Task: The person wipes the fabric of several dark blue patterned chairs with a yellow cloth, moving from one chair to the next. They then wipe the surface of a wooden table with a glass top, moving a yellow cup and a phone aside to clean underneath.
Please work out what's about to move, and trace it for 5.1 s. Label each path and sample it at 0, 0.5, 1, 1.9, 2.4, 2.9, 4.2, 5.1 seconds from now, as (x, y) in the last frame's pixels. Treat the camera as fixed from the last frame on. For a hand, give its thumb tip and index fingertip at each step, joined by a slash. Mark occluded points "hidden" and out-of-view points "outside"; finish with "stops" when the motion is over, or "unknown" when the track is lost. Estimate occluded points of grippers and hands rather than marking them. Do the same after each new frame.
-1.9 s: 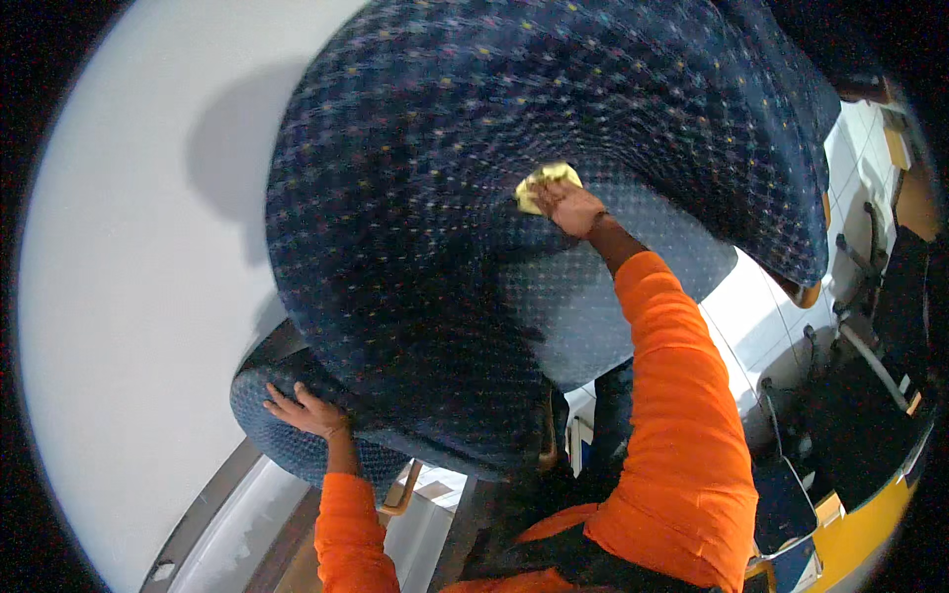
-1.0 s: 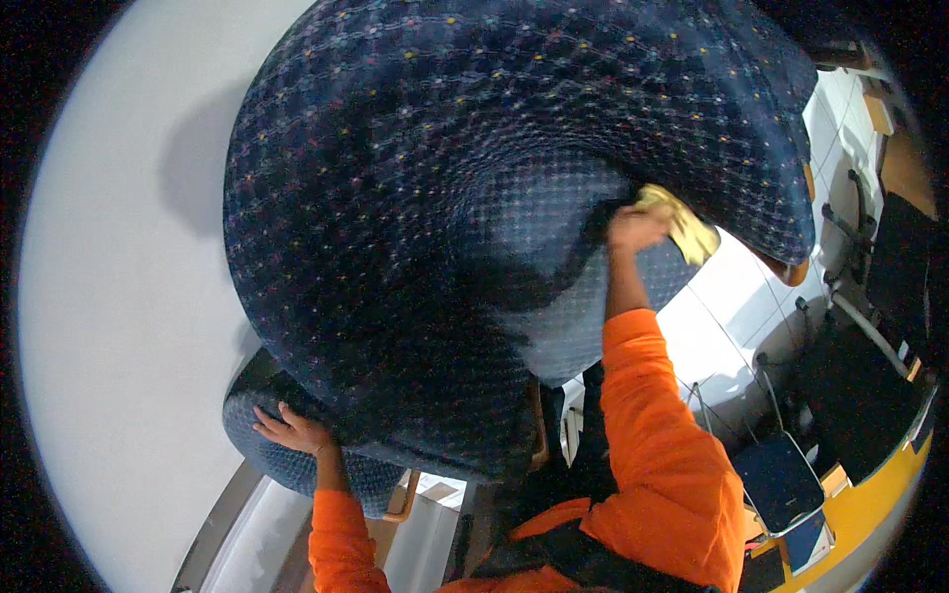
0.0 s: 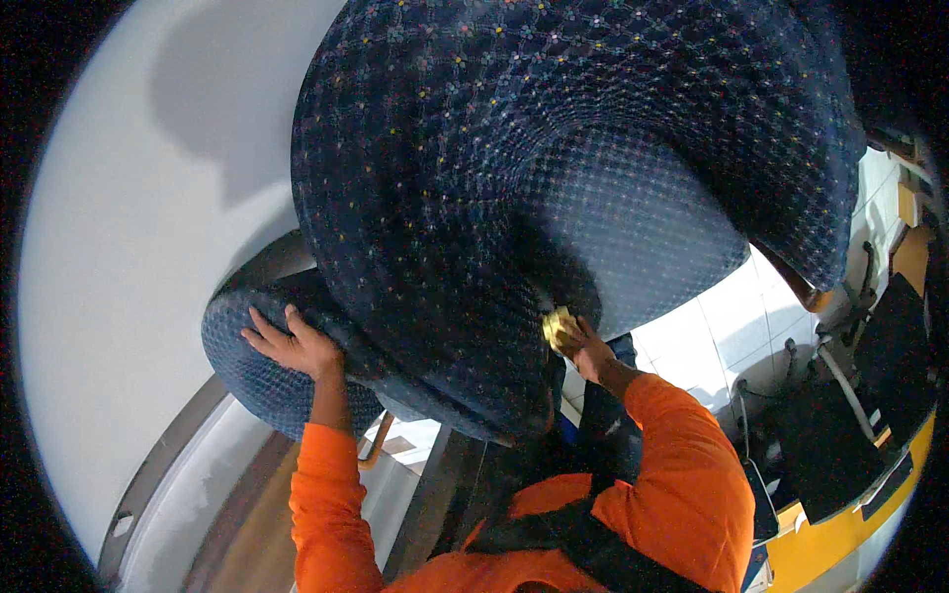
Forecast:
yellow cloth: (560, 329) (650, 147) (570, 329) (554, 337) (646, 198) (574, 315) (689, 238) (727, 269)
left hand: (289, 311)/(254, 310) (289, 296)/(250, 299) (288, 302)/(251, 304) (284, 301)/(249, 300) (282, 297)/(247, 296) (282, 294)/(246, 295) (273, 295)/(238, 295) (271, 294)/(241, 287)
right hand: (572, 347)/(555, 335) (651, 174)/(666, 155) (586, 339)/(575, 331) (559, 357)/(554, 341) (644, 177)/(679, 159) (566, 328)/(569, 309) (668, 275)/(683, 248) (712, 277)/(723, 273)

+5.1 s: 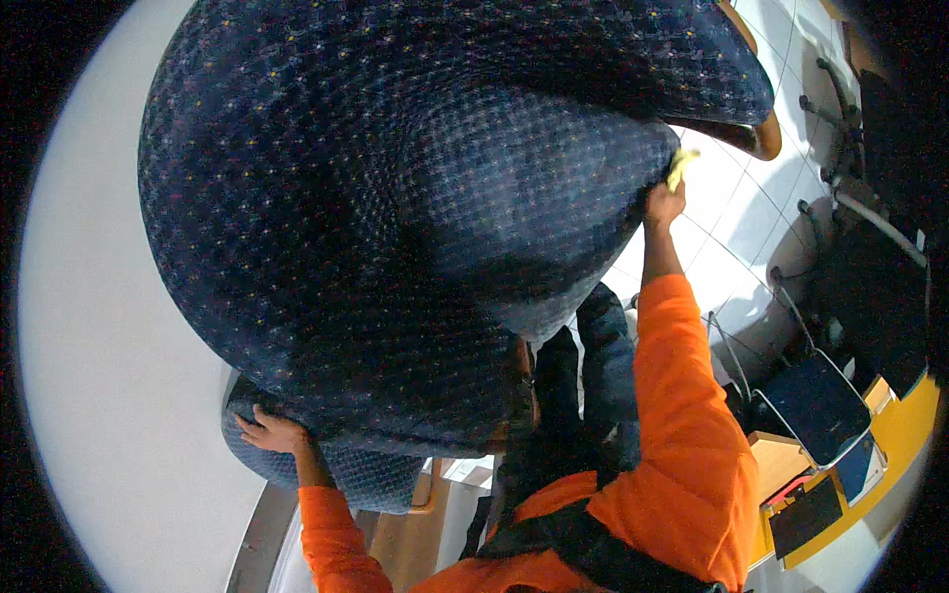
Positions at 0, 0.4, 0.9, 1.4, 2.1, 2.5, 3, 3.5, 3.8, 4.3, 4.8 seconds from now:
yellow cloth: (679, 166) (545, 344) (684, 137) (683, 145) (558, 324) (642, 134) (561, 273) (534, 274) (532, 97) (499, 200) (498, 280)
right hand: (667, 184)/(677, 173) (557, 328)/(564, 330) (667, 149)/(675, 138) (671, 174)/(677, 155) (566, 296)/(555, 296) (632, 182)/(638, 147) (579, 281)/(586, 263) (563, 278)/(547, 257) (539, 135)/(525, 94) (509, 211)/(504, 184) (523, 318)/(511, 307)

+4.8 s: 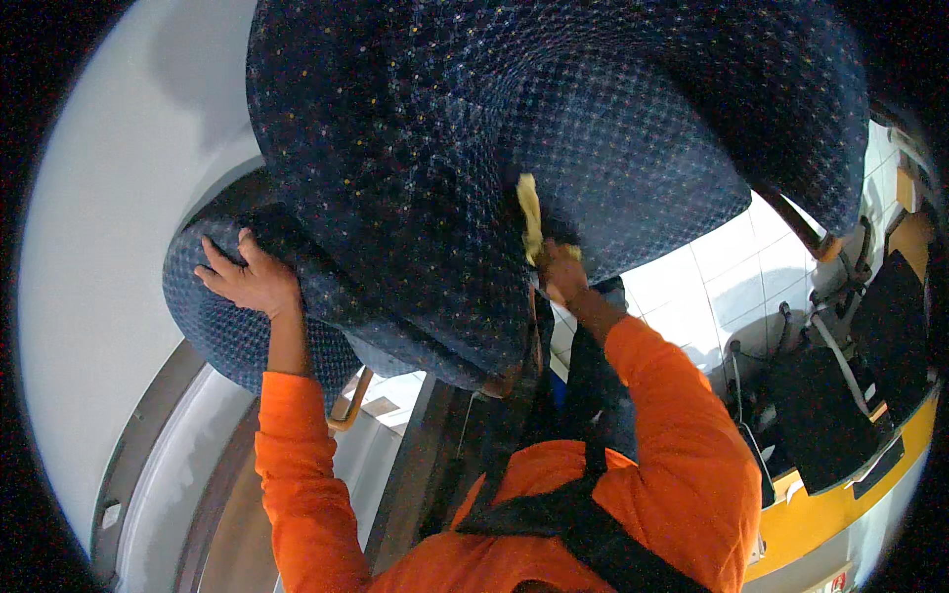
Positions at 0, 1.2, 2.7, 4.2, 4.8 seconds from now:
yellow cloth: (532, 222) (577, 257) (841, 197) outside outside
left hand: (250, 236)/(211, 238) (252, 217)/(211, 230) (250, 225)/(212, 237) (262, 218)/(219, 230) (262, 213)/(227, 216)
right hand: (539, 268)/(531, 253) (576, 248)/(574, 239) (815, 211)/(837, 202) (328, 12)/outside outside

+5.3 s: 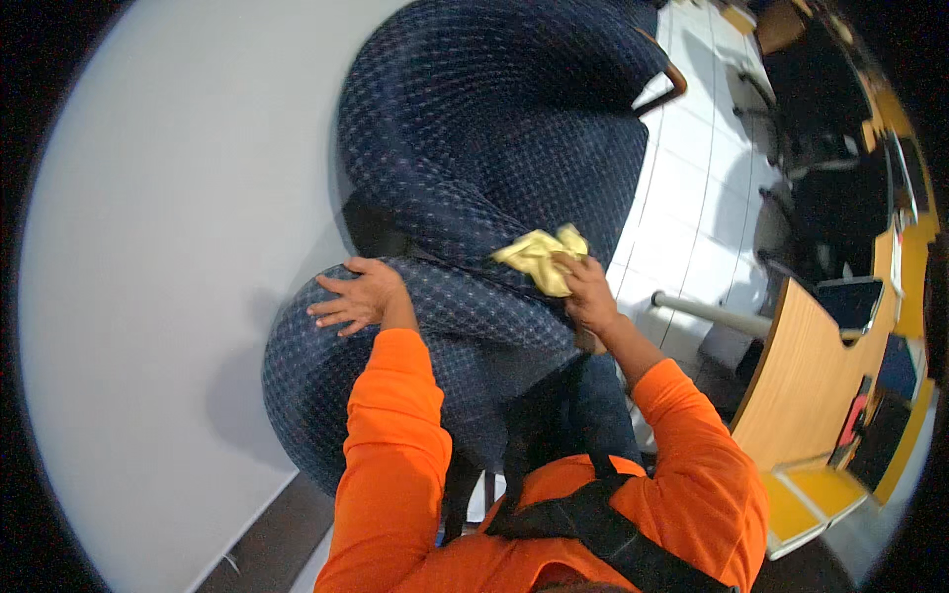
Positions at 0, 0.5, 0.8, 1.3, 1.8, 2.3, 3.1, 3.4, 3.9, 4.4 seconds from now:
yellow cloth: (544, 256) (588, 291) (584, 296) (598, 313) (553, 350) (564, 334) (588, 302) (569, 276) (602, 317) (575, 307)
left hand: (346, 263)/(317, 282) (338, 267)/(307, 283) (326, 281)/(310, 283) (321, 286)/(306, 278) (315, 284)/(306, 293) (337, 265)/(324, 273) (324, 272)/(316, 285) (334, 262)/(304, 280) (330, 269)/(299, 278) (317, 272)/(307, 278)
right hand: (568, 294)/(551, 271) (587, 313)/(596, 293) (567, 320)/(574, 300) (590, 322)/(586, 319) (556, 322)/(552, 321) (562, 298)/(560, 296) (595, 310)/(587, 303) (564, 294)/(564, 299) (595, 328)/(591, 326) (565, 316)/(565, 317)

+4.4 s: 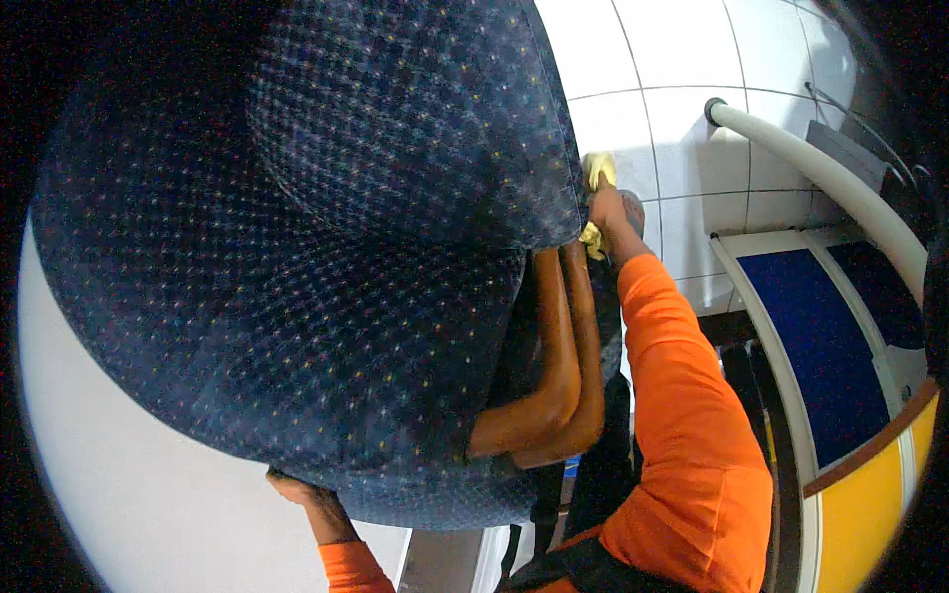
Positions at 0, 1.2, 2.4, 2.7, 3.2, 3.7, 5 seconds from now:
yellow cloth: (598, 185) (560, 404) (576, 342) (565, 380) (634, 398) (584, 448) (597, 342)
dark blue patterned armchair: (437, 501) (437, 501) (441, 412) (438, 401) (445, 371) stops
left hand: (281, 456)/(285, 452) (340, 499)/(314, 493) (434, 503)/(427, 505) (427, 505)/(421, 505) (424, 500)/(413, 502) (428, 505)/(406, 507) (415, 510)/(403, 500)
right hand: (590, 208)/(591, 206) (549, 421)/(526, 406) (585, 355)/(588, 341) (579, 377)/(569, 389) (621, 405)/(647, 396) (587, 440)/(579, 435) (591, 346)/(591, 339)

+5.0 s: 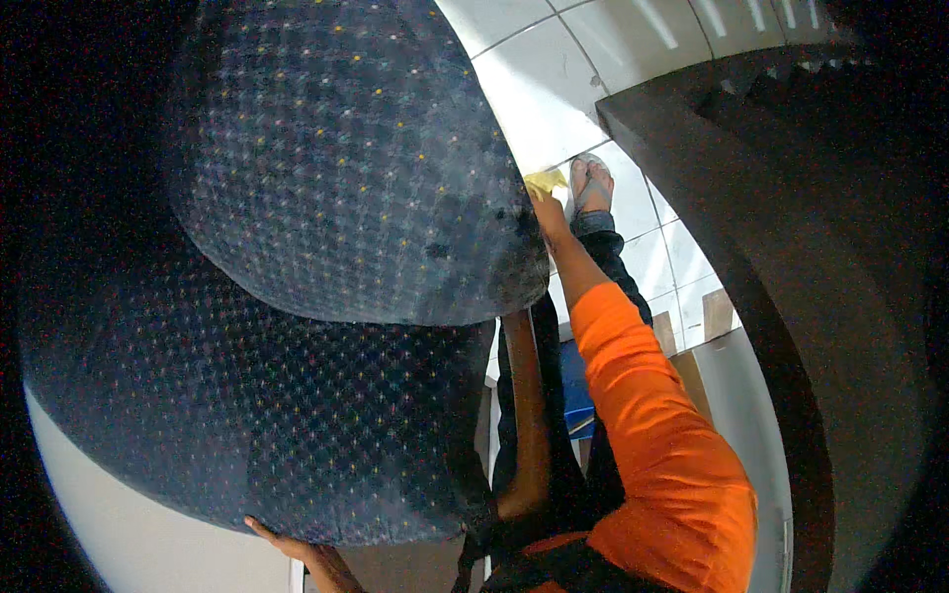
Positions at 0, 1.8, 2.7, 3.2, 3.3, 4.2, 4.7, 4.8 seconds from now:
yellow cloth: (544, 182) (683, 422) (617, 456) (575, 390) (570, 367) hidden hidden hidden
left hand: (250, 508)/(254, 494) (295, 505)/(262, 516) (504, 430)/(469, 364) (462, 453)/(460, 417) (449, 446)/(452, 423) (475, 449)/(497, 427) (484, 445)/(510, 428) (488, 446)/(515, 430)
right hand: (534, 190)/(534, 184) (652, 451)/(677, 404) (616, 461)/(615, 455) (569, 397)/(574, 393) (562, 376)/(567, 371) (565, 353)/(563, 354) stops

